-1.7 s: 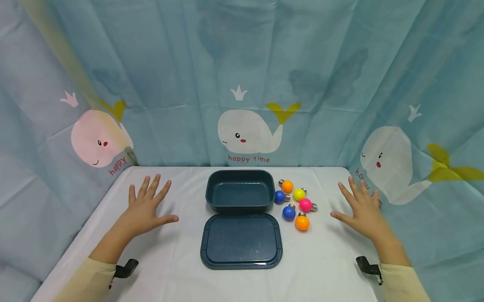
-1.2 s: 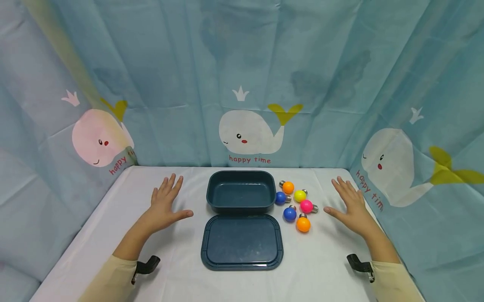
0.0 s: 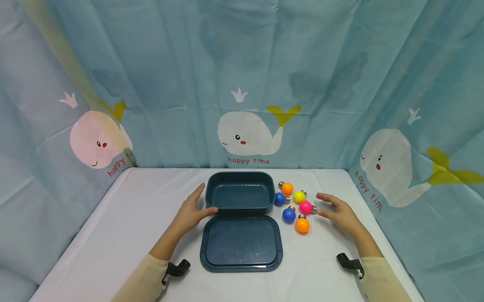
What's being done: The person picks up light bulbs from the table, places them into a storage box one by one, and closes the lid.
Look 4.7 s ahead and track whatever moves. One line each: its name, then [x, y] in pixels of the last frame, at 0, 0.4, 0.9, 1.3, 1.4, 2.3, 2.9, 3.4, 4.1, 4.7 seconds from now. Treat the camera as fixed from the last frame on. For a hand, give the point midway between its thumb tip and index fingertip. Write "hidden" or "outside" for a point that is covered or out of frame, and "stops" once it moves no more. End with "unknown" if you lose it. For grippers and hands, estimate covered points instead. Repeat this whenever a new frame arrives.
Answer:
pink light bulb: [306, 207] [306, 207] [306, 207] [306, 208] [306, 208] [307, 202] [293, 189] [273, 182] [245, 178] [226, 189]
right hand: [314, 204] [313, 207] [311, 210] [310, 211] [310, 211] [313, 204] [299, 189] [279, 181] [247, 174] [224, 183]

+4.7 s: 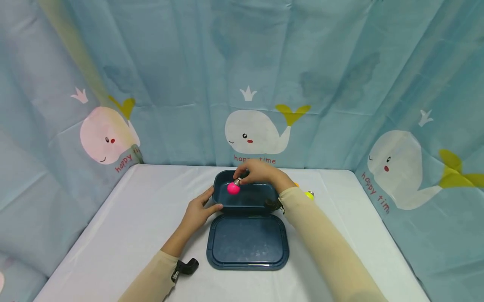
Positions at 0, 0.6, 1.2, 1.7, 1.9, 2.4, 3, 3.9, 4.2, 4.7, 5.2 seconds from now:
pink light bulb: [234, 188] [227, 200] [227, 200] [223, 199] stops
right hand: [231, 182] [222, 195] [221, 194] [226, 189] [231, 187] [248, 187] [271, 194] [299, 203] [306, 208] [309, 217] [307, 220]

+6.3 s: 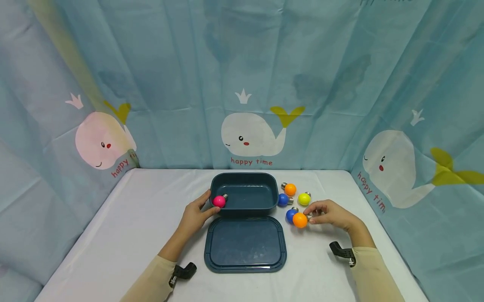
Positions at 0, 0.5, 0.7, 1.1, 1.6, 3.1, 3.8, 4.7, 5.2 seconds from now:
orange light bulb: [300, 220] [293, 206] [289, 202] [282, 195] [267, 186] [234, 180] [224, 187] stops
right hand: [303, 220] [297, 208] [293, 203] [286, 195] [270, 187] [234, 178] [222, 184] [222, 184] [226, 179]

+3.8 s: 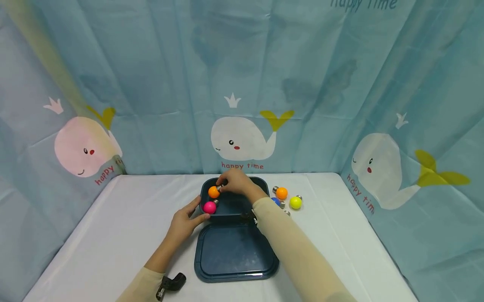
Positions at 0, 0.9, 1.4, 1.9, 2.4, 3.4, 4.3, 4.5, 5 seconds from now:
right hand: [212, 189] [212, 189] [216, 184] [225, 184] [237, 189] [262, 204] [282, 211] [283, 214] [281, 220]

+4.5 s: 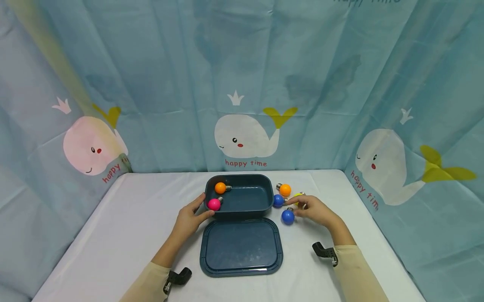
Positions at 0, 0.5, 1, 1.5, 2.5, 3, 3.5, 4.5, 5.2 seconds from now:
blue light bulb: [288, 216] [285, 216] [286, 216] [284, 215] [284, 203] [276, 190] [258, 190] [229, 187] [229, 195]
right hand: [286, 210] [285, 216] [286, 218] [285, 216] [286, 204] [278, 191] [257, 188] [225, 185] [225, 191]

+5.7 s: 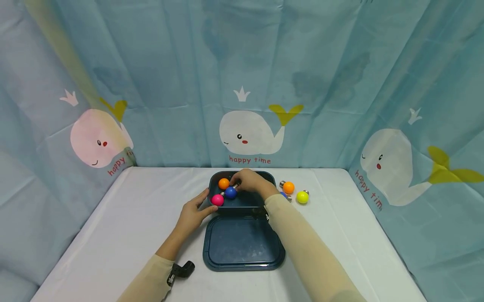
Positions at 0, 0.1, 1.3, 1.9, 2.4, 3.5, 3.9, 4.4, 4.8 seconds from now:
right hand: [228, 189] [228, 189] [242, 183] [267, 193] [284, 195] [301, 196] [300, 196] [301, 195] [299, 192]

